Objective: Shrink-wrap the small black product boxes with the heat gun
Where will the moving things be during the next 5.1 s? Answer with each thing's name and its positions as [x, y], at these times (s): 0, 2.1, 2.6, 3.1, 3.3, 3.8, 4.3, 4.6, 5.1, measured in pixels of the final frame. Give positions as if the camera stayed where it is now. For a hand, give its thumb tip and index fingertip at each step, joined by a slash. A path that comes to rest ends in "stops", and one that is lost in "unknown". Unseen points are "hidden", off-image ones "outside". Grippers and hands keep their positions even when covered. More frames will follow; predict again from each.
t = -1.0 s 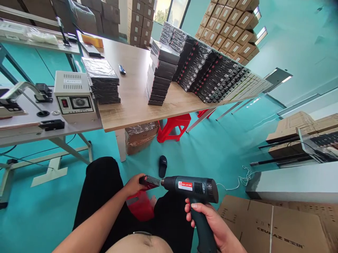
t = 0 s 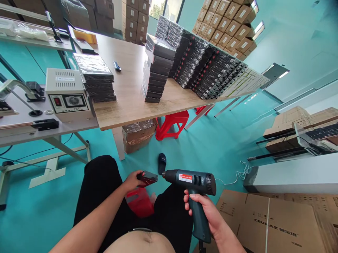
dark teal heat gun: [194, 184] [179, 198] [173, 177] [176, 195] [172, 196] [178, 191] [177, 173] [175, 183] [166, 170]
small black product box: [148, 178] hidden hidden [134, 173] [133, 173] [136, 176] [140, 179] [135, 170] [137, 175]
right hand: [191, 194]/[185, 192] [181, 217]/[172, 212] [170, 189]/[166, 187] [176, 212]/[169, 208] [169, 213]/[164, 208] [174, 206]/[168, 201] [173, 184]/[169, 181] [174, 200]/[167, 195] [165, 183]/[161, 180]

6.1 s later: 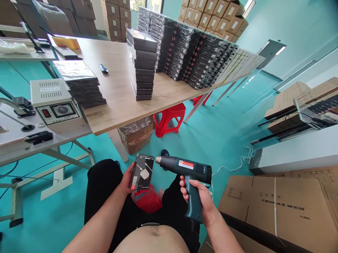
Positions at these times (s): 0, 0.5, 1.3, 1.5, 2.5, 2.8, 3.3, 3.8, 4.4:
dark teal heat gun: [190, 171] [186, 170] [167, 179] [175, 161] [180, 177] [178, 186] [171, 174] [179, 158] [183, 176]
left hand: [137, 164]/[148, 166] [141, 166]/[149, 169] [139, 166]/[146, 169] [139, 166]/[146, 170] [137, 164]/[145, 166] [135, 163]/[143, 164] [138, 165]/[145, 167] [138, 166]/[145, 168] [134, 161]/[140, 162]
right hand: [190, 181]/[183, 177] [184, 178]/[178, 176] [169, 193]/[164, 191] [173, 173]/[170, 170] [181, 193]/[176, 190] [179, 199]/[173, 197] [172, 192]/[167, 190] [175, 171]/[171, 169] [181, 191]/[175, 188]

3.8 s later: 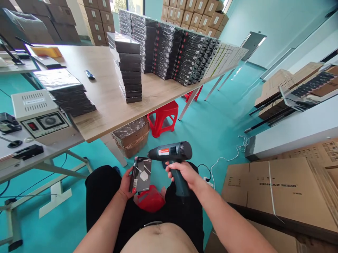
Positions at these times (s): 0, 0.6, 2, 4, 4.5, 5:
dark teal heat gun: [172, 154] [179, 171] [162, 177] [182, 172] [185, 180] [177, 183]
small black product box: [141, 175] [135, 170] [135, 168] [137, 168] [132, 169] [132, 171]
left hand: [134, 168]/[142, 169] [130, 164]/[136, 164] [128, 165]/[133, 166] [133, 171]/[135, 166] [130, 172]/[131, 167] [129, 173]/[131, 170]
right hand: [169, 167]/[166, 166] [178, 186]/[172, 184] [164, 192]/[161, 191] [182, 182]/[175, 180] [186, 194]/[179, 191] [178, 198]/[172, 195]

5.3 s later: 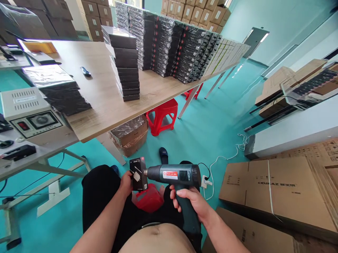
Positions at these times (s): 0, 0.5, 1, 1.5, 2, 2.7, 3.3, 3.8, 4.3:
dark teal heat gun: [178, 176] [182, 167] [176, 173] [167, 174] [171, 186] [187, 170] [176, 162] [167, 157] [173, 153]
right hand: [179, 191]/[172, 188] [182, 178]/[176, 176] [176, 190]/[170, 189] [168, 192]/[164, 191] [173, 206]/[168, 206] [186, 179]/[181, 177] [175, 172]/[169, 171] [166, 173]/[162, 171] [170, 163]/[167, 162]

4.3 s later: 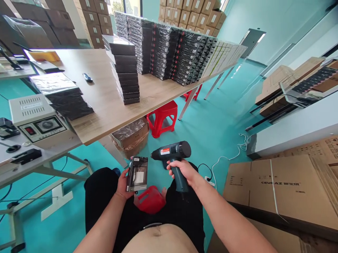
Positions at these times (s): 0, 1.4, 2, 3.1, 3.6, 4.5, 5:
dark teal heat gun: [173, 153] [172, 172] [179, 172] [178, 178] [181, 178] [188, 173] [182, 170]
left hand: [132, 169]/[139, 169] [128, 167]/[135, 167] [127, 167]/[132, 167] [128, 175]/[130, 170] [135, 176]/[137, 173] [142, 178]/[140, 171] [141, 178]/[140, 171]
right hand: [170, 163]/[168, 163] [170, 188]/[166, 186] [180, 184]/[174, 182] [181, 193]/[175, 191] [183, 194]/[176, 191] [189, 185]/[183, 184] [183, 184]/[179, 182]

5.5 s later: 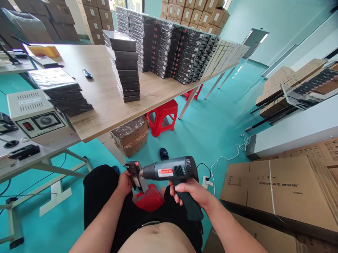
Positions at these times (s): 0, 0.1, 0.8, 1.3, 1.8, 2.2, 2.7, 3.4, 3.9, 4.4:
dark teal heat gun: [175, 171] [173, 183] [192, 170] [191, 171] [181, 173] [168, 175] [182, 167] [184, 168] [177, 169] [177, 167]
small black product box: [136, 176] [133, 174] [144, 173] [145, 171] [143, 173] [139, 173] [143, 170] [143, 169] [141, 171] [144, 171]
left hand: [132, 174]/[134, 170] [130, 172]/[134, 168] [142, 176]/[143, 169] [140, 176]/[143, 170] [138, 178]/[144, 170] [137, 178]/[143, 169] [136, 176]/[141, 167] stops
right hand: [177, 188]/[171, 185] [179, 202]/[171, 198] [193, 181]/[186, 179] [192, 182]/[185, 180] [182, 188]/[176, 186] [170, 192]/[166, 192] [181, 179]/[177, 178] [184, 179]/[179, 178] [177, 181]/[173, 180] [172, 181]/[169, 179]

